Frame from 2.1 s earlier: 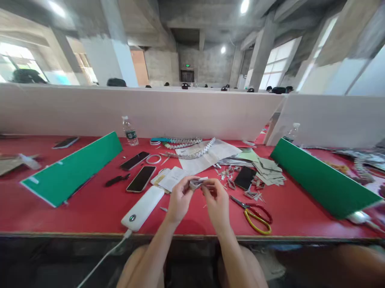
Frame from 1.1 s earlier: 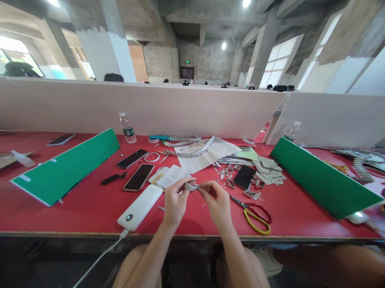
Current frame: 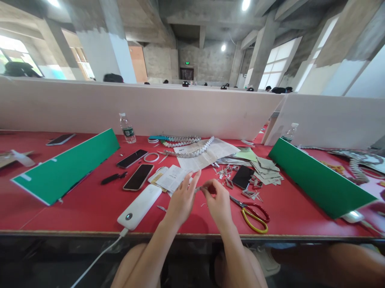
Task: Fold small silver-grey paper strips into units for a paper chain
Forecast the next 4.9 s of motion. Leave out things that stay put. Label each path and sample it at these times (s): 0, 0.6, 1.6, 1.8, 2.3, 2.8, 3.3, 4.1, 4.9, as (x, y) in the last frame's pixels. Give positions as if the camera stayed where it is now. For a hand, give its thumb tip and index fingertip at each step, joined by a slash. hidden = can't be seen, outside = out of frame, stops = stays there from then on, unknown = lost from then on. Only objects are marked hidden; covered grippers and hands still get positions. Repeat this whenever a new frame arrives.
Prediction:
silver-grey paper strip: (199, 189) (199, 186) (197, 186) (197, 187) (197, 189) (200, 188) (200, 193) (205, 197) (206, 196)
left hand: (192, 189)/(200, 172) (200, 187)/(205, 185) (201, 189)/(201, 185) (200, 189)/(202, 187) (202, 191)/(202, 191) (201, 191)/(201, 184) (202, 200)/(199, 197) (207, 206)/(202, 210) (206, 204)/(202, 208)
right hand: (203, 187)/(203, 189) (208, 188)/(208, 188) (208, 190)/(205, 185) (208, 190)/(207, 184) (210, 191)/(208, 186) (214, 190)/(210, 185) (210, 188)/(208, 185) (208, 187)/(209, 186) (211, 187)/(213, 185)

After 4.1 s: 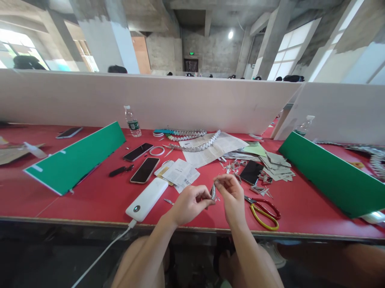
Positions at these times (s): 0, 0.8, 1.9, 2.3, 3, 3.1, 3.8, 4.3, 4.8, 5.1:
silver-grey paper strip: (214, 191) (215, 190) (210, 184) (211, 186) (207, 183) (206, 185) (203, 185) (196, 182) (194, 186) (193, 191)
left hand: (216, 201)/(211, 205) (216, 199)/(211, 203) (202, 186)/(199, 176) (203, 187)/(201, 178) (198, 186)/(195, 169) (196, 185)/(195, 171) (193, 182)/(191, 174) (193, 179)/(186, 172) (189, 180)/(184, 170) (194, 187)/(196, 179)
right hand: (217, 181)/(218, 180) (220, 181)/(222, 180) (220, 185)/(223, 181) (224, 187)/(225, 183) (219, 183)/(224, 180) (217, 184)/(222, 181) (213, 185)/(217, 181) (206, 191)/(204, 190) (203, 191)/(203, 187) (212, 186)/(211, 183)

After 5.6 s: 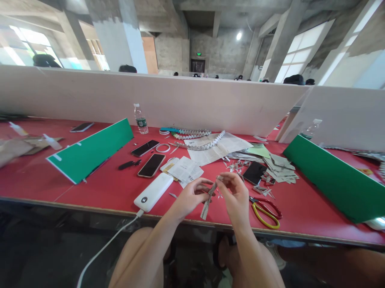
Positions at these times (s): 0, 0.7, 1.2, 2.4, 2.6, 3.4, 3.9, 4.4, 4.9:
silver-grey paper strip: (209, 200) (210, 197) (212, 194) (206, 196) (205, 192) (208, 197) (208, 198) (212, 183) (211, 182)
left hand: (212, 195)/(214, 184) (216, 193)/(212, 179) (217, 191)/(212, 177) (214, 189)/(207, 177) (211, 188)/(208, 176) (215, 192)/(213, 177) (215, 188)/(211, 177) (208, 187)/(214, 175) (206, 186)/(211, 174)
right hand: (220, 179)/(221, 176) (214, 182)/(211, 177) (216, 180)/(212, 173) (213, 186)/(210, 180) (215, 181)/(210, 180) (214, 181)/(210, 179) (214, 183)/(212, 179) (216, 181)/(213, 182) (213, 182)/(214, 188)

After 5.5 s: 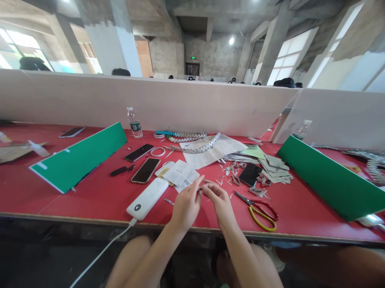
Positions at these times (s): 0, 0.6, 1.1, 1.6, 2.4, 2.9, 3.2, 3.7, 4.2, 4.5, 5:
silver-grey paper strip: (202, 189) (205, 195) (206, 196) (202, 198) (204, 192) (199, 194) (196, 194) (197, 191) (202, 194) (204, 195) (212, 192)
left hand: (200, 192)/(204, 177) (201, 189)/(205, 185) (205, 189)/(209, 186) (202, 190)/(206, 195) (199, 194)/(205, 198) (194, 197)/(200, 200) (196, 195)/(201, 196) (197, 185)/(196, 180) (200, 187)/(200, 183) (198, 181)/(200, 184) (201, 182)/(202, 180)
right hand: (205, 186)/(202, 190) (204, 187)/(202, 188) (207, 186)/(206, 186) (206, 186)/(206, 182) (208, 191)/(205, 193) (203, 193)/(201, 196) (203, 192)/(200, 188) (209, 201)/(194, 196) (209, 199)/(197, 197) (210, 198)/(199, 196) (215, 196)/(210, 191)

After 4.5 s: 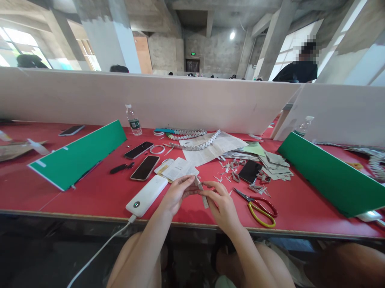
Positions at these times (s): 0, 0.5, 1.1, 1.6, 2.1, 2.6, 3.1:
silver-grey paper strip: (202, 192) (210, 189) (218, 199) (198, 197) (196, 205) (199, 206) (199, 210)
left hand: (196, 177)/(198, 181) (199, 179)/(200, 177) (207, 185)/(209, 184) (206, 184)/(209, 189) (203, 184)/(207, 188) (206, 188)/(208, 195) (206, 191)/(206, 198)
right hand: (208, 195)/(197, 193) (213, 192)/(208, 188) (211, 186)/(208, 185) (210, 187)/(206, 187) (206, 187)/(203, 186) (208, 185)/(205, 189) (207, 185)/(206, 192)

